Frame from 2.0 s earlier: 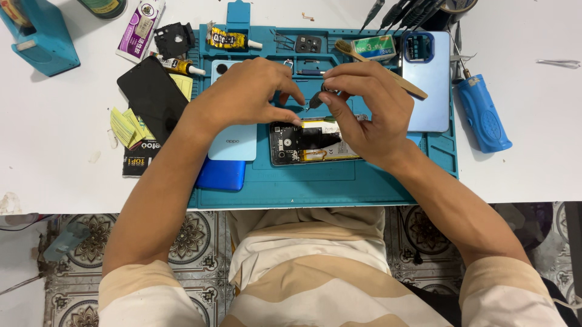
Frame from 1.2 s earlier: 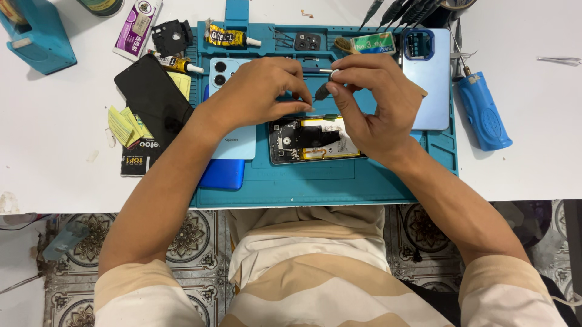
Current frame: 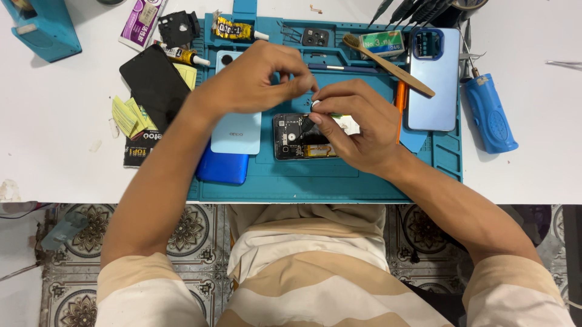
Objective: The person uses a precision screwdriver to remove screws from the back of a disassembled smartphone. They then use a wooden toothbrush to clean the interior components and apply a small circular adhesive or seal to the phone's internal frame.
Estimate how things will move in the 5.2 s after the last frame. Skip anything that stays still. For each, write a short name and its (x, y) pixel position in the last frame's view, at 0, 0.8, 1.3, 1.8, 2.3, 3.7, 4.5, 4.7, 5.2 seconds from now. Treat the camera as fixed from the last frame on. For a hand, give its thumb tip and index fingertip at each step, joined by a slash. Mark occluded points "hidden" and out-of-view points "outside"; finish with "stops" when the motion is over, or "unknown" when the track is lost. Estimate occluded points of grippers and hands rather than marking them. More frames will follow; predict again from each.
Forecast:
black precision screwdriver with silver cap: (311, 115) (311, 115) (313, 121) (310, 126) (313, 126) (313, 135) (312, 133) (312, 132) (312, 147)
left hand: (315, 88)/(311, 89) (303, 138)/(308, 126) (303, 147)/(308, 117) (303, 152)/(300, 120) (299, 148)/(281, 113) (317, 104)/(313, 94) (307, 157)/(311, 147) (304, 151)/(316, 142) (287, 163)/(282, 138)
right hand: (312, 114)/(319, 104) (309, 117)/(315, 106) (311, 118)/(319, 112) (310, 126)/(318, 117) (311, 125)/(320, 111) (312, 132)/(319, 121) (311, 135)/(316, 126) (312, 135)/(317, 126) (304, 155)/(316, 146)

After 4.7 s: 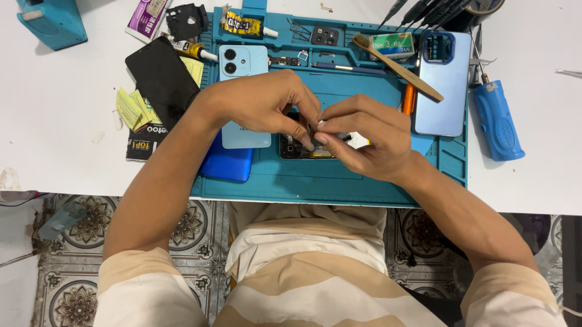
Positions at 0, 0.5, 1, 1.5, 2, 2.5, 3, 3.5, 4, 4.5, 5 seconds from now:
black precision screwdriver with silver cap: (317, 133) (316, 147) (314, 147) (315, 140) (345, 90) (343, 85) (350, 78) (335, 76) (302, 100) (294, 96) (298, 103)
left hand: (308, 151)/(320, 142) (291, 163)/(286, 137) (288, 177)/(312, 149) (303, 105)/(292, 93) (300, 121)/(312, 93) (319, 104)/(321, 88) (317, 102)/(314, 95) (308, 54)/(290, 58) (288, 80)/(287, 75) (283, 133)/(296, 103) (293, 126)/(296, 107)
right hand: (316, 135)/(322, 126) (308, 155)/(320, 146) (307, 159)/(316, 145) (311, 151)/(320, 137) (348, 89)/(356, 77) (358, 80)/(363, 66) (362, 68)/(369, 56) (330, 82)/(347, 49) (303, 110)/(313, 86) (307, 111)/(298, 91) (305, 109)/(303, 98)

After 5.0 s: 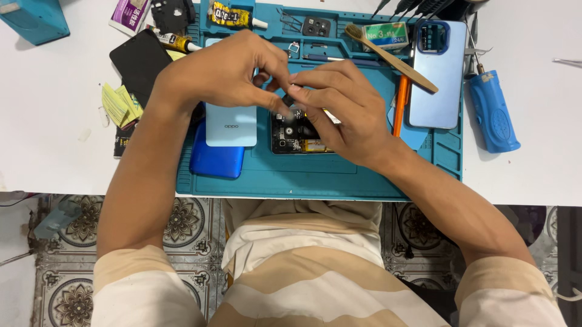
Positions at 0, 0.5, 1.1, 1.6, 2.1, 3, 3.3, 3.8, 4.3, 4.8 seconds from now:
black precision screwdriver with silver cap: (290, 96) (290, 100) (292, 100) (295, 93) (310, 75) (333, 56) (302, 107) (294, 113) (284, 118) (284, 120)
left hand: (286, 120)/(290, 101) (269, 126)/(244, 83) (273, 126)/(249, 82) (270, 108)/(273, 76) (285, 104)/(290, 87) (296, 56)/(292, 54) (300, 65)/(295, 57) (293, 76)/(292, 57) (275, 77)/(274, 56) (287, 157)/(252, 133)
right hand: (298, 103)/(296, 92) (298, 104)/(300, 98) (299, 105)/(303, 98) (306, 88)/(309, 81) (323, 68)/(327, 63) (329, 56)/(349, 32) (299, 120)/(312, 96) (287, 129)/(300, 105) (282, 134)/(279, 113) (288, 128)/(286, 119)

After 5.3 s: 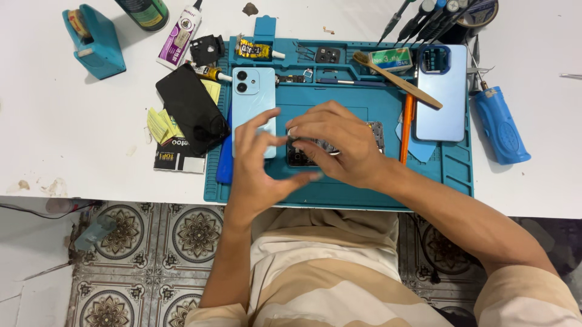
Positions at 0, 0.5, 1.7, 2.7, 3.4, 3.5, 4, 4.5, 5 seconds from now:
black precision screwdriver with silver cap: (294, 136) (294, 136) (292, 140) (294, 139) (301, 136) (302, 137) (301, 138) (309, 129) (300, 137)
left hand: (317, 177)/(285, 146) (322, 184)/(279, 127) (286, 152)/(290, 137) (289, 150)/(292, 137) (223, 162)/(270, 172) (241, 163)/(281, 153) (249, 158)/(272, 173) (273, 149)/(284, 163) (272, 152)/(278, 170)
right hand: (298, 148)/(295, 132) (292, 153)/(294, 129) (294, 150)/(290, 136) (299, 145)/(292, 137) (302, 147)/(300, 125) (303, 148)/(301, 125) (302, 151)/(302, 129) (311, 137)/(314, 117) (306, 144)/(307, 125)

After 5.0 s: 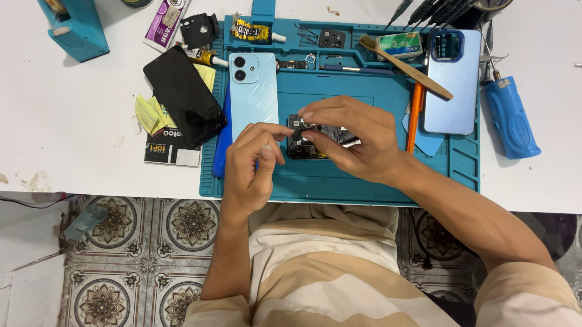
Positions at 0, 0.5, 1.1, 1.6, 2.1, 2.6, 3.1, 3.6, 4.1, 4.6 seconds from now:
black precision screwdriver with silver cap: (301, 128) (299, 129) (298, 129) (302, 129) (288, 131) stops
left hand: (271, 144)/(276, 162) (264, 142)/(273, 161) (273, 144)/(284, 145) (276, 145)/(289, 127) (283, 144)/(285, 132) (259, 142)/(263, 107) (264, 144)/(276, 121) (265, 147)/(276, 122) (242, 147)/(259, 119) (244, 140)/(252, 171)
right hand: (307, 135)/(308, 116) (304, 138)/(305, 119) (301, 141)/(298, 123) (308, 133)/(305, 118) (292, 144)/(284, 120) (288, 145)/(280, 124) (288, 145)/(282, 122) (284, 149)/(278, 129) (285, 151)/(280, 133) (290, 145)/(286, 133)

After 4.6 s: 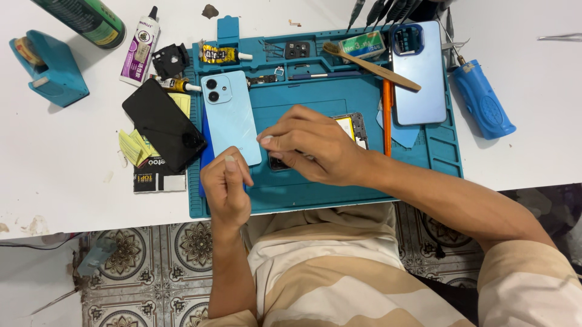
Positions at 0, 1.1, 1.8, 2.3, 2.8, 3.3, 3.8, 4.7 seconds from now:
black precision screwdriver with silver cap: (266, 143) (275, 154) hidden hidden hidden hidden hidden hidden
left hand: (229, 157)/(244, 185) (230, 156)/(257, 169) (233, 149)/(256, 165) (227, 151)/(254, 165) (219, 157)/(252, 168) (218, 159)/(253, 170) (218, 160)/(252, 170) (221, 155)/(250, 169)
right hand: (274, 156)/(267, 144) (281, 162)/(281, 151) (281, 156)/(281, 150) (278, 154)/(277, 149) (287, 144)/(287, 133) (291, 153)/(296, 149) (283, 155)/(283, 150) (277, 159)/(277, 153)

